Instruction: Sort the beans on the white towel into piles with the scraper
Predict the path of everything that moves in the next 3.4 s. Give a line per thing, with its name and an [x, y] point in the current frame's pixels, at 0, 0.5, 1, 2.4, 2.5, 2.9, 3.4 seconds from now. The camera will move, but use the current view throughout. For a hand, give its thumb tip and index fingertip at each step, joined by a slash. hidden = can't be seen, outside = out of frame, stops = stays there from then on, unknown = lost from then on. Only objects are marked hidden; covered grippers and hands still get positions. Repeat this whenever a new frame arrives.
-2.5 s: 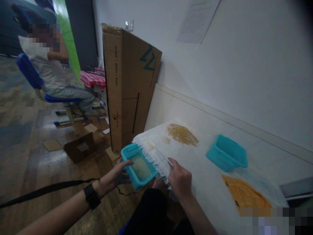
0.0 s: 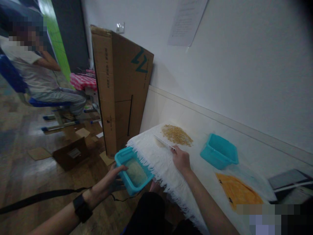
white slotted scraper: [164, 144] [162, 142] [156, 147] [162, 166] [162, 159] [150, 170] [157, 155]
small pile of rice: [159, 144] [159, 144] [152, 150] [147, 150] stops
right hand: [173, 150]/[171, 147] [172, 149]/[171, 147] [165, 150]/[161, 147] [176, 179]/[169, 172] [177, 171]/[171, 165] [170, 188]/[161, 178] [171, 166]/[165, 161]

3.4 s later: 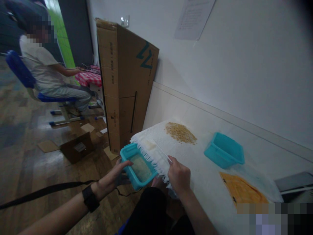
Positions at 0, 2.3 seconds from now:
white slotted scraper: [160, 151] [143, 153]
right hand: [175, 162]/[169, 158] [159, 163]/[152, 156]

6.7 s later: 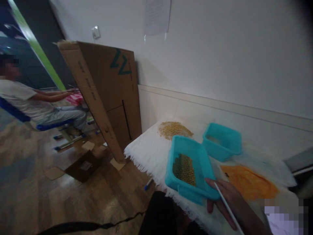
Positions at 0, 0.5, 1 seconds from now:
white slotted scraper: hidden [174, 190] [205, 120]

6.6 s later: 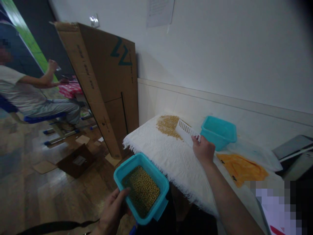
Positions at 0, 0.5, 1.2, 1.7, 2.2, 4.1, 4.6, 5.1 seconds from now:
teal tub of soybeans: [142, 187] [146, 193] [145, 189] [146, 188] [145, 188] [144, 185] stops
white slotted scraper: [186, 132] [186, 131] [181, 132] [176, 131] [175, 135] [167, 127] [166, 130] [166, 136]
small batch of soybeans: hidden hidden [168, 131] [168, 134] [169, 138] [166, 140] stops
left hand: [132, 188]/[130, 199] [137, 190]/[133, 200] [132, 185]/[131, 194] [135, 182]/[131, 193] [134, 181]/[133, 189] [133, 181]/[132, 189] unknown
right hand: [193, 137]/[196, 141] [193, 138]/[194, 141] [187, 140]/[188, 142] [185, 137]/[183, 135] [183, 140]/[180, 138] [173, 130]/[172, 129] [174, 132]/[168, 130] [177, 137]/[170, 135]

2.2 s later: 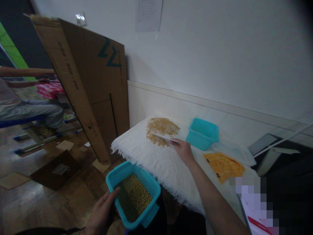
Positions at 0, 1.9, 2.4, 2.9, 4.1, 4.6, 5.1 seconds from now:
white slotted scraper: [164, 137] [157, 129] [155, 132] [155, 139] [154, 144] [164, 136] [171, 149]
small batch of soybeans: [158, 140] [155, 142] [155, 142] [156, 143] stops
right hand: [172, 142]/[169, 140] [163, 133]/[161, 132] [163, 134]/[158, 132] [166, 140]/[159, 138] [164, 143]/[155, 141] [173, 139]/[167, 136] [181, 154]/[176, 151]

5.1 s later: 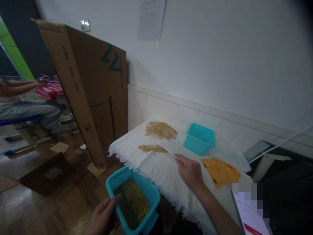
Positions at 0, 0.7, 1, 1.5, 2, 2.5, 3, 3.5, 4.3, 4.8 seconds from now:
teal tub of soybeans: [130, 199] [136, 201] [137, 200] [136, 200] [136, 199] [135, 199] [135, 198] [135, 197] stops
white slotted scraper: [169, 153] [175, 165] [174, 169] [174, 170] [171, 165] [174, 175] [171, 174] [157, 181] [172, 165] [163, 167]
right hand: [179, 159]/[174, 156] [186, 175]/[180, 170] [184, 177]/[178, 173] [184, 180]/[180, 178] [180, 175]/[177, 173] [184, 186]/[179, 183] [181, 184]/[177, 182] [172, 191]/[163, 186] [181, 172]/[180, 171] [174, 174]/[169, 172]

